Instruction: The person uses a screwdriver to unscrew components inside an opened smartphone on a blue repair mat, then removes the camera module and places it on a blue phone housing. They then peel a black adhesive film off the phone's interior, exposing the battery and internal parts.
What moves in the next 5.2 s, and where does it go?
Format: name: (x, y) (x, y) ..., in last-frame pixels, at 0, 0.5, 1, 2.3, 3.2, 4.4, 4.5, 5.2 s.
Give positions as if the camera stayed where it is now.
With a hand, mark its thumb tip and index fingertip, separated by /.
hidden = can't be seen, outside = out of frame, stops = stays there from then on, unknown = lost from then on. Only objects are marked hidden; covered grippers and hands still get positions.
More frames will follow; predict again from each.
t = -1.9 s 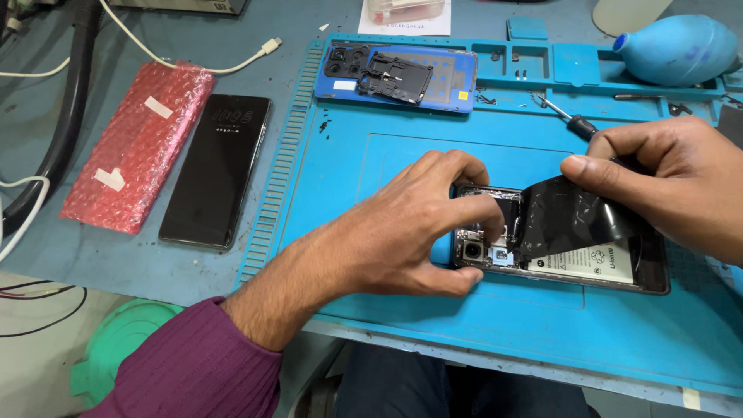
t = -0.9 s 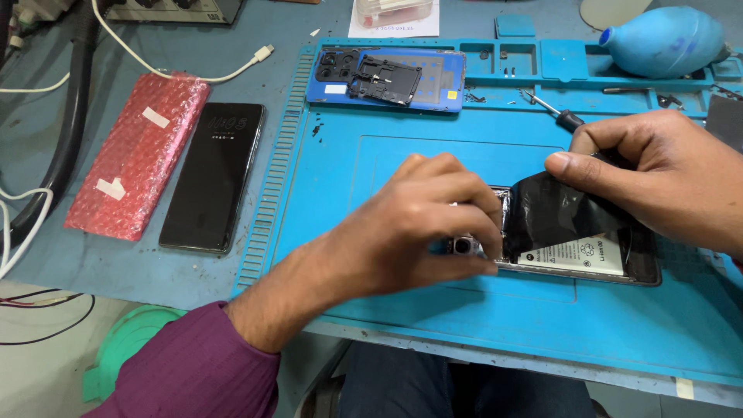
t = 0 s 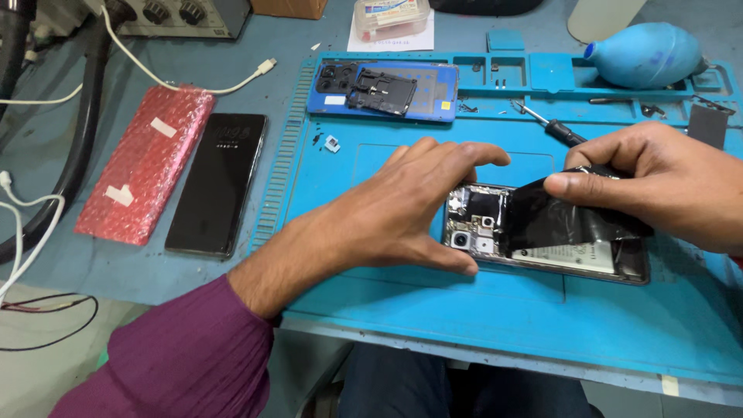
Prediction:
black adhesive film: (563, 218) (566, 214) (564, 212) (490, 194) stops
opened smartphone: (546, 235) (559, 233) (560, 236) (568, 243) (565, 249) stops
left hand: (467, 279)/(506, 163) (486, 277)/(520, 170) (479, 276)/(514, 182) (483, 180)/(454, 180) (482, 177)/(451, 175) (484, 175)/(455, 173) stops
right hand: (557, 185)/(578, 210) (557, 163)/(559, 195) (555, 155)/(550, 195) (558, 209)/(548, 196) (550, 219)/(526, 201) (551, 240)/(523, 217) (557, 263)/(523, 251) (546, 269)/(536, 261)

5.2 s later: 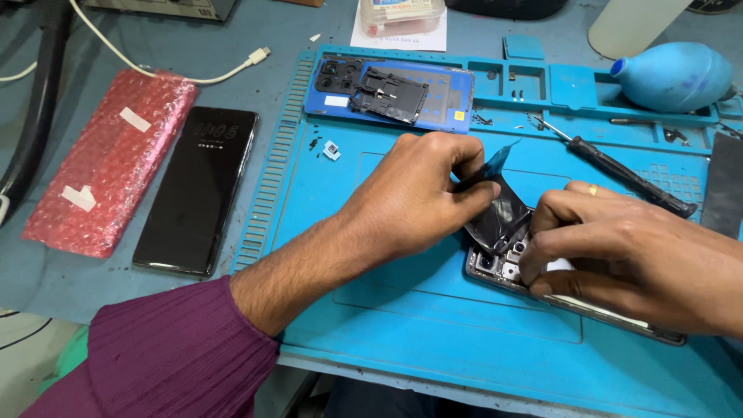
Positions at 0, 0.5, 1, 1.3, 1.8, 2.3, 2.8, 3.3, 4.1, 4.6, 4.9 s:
right hand: (547, 294)/(536, 285) (552, 295)/(529, 283) (572, 284)/(528, 278) (575, 289)/(561, 276) (570, 288)/(537, 269) (573, 295)/(543, 271) (572, 285)/(530, 263) (562, 281)/(525, 270) (545, 282)/(526, 267) (558, 277)/(528, 267) (554, 281)/(523, 272)

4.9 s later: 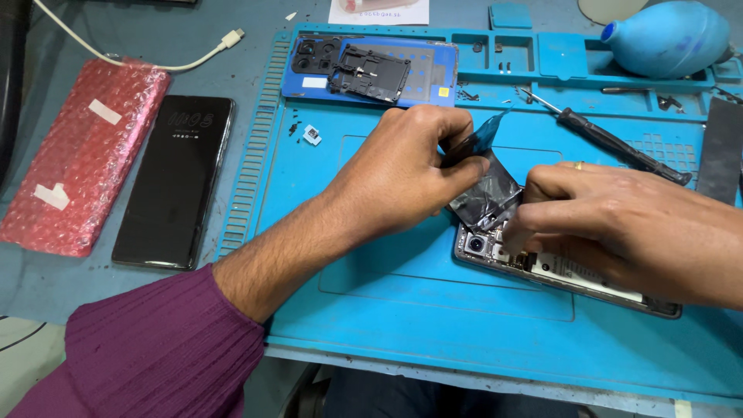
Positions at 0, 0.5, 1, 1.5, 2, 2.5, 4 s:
right hand: (547, 258)/(516, 250) (541, 253)/(522, 243) (563, 249)/(520, 245) (582, 252)/(538, 259) (571, 223)/(531, 216) (554, 226)/(524, 218) (576, 207)/(533, 207)

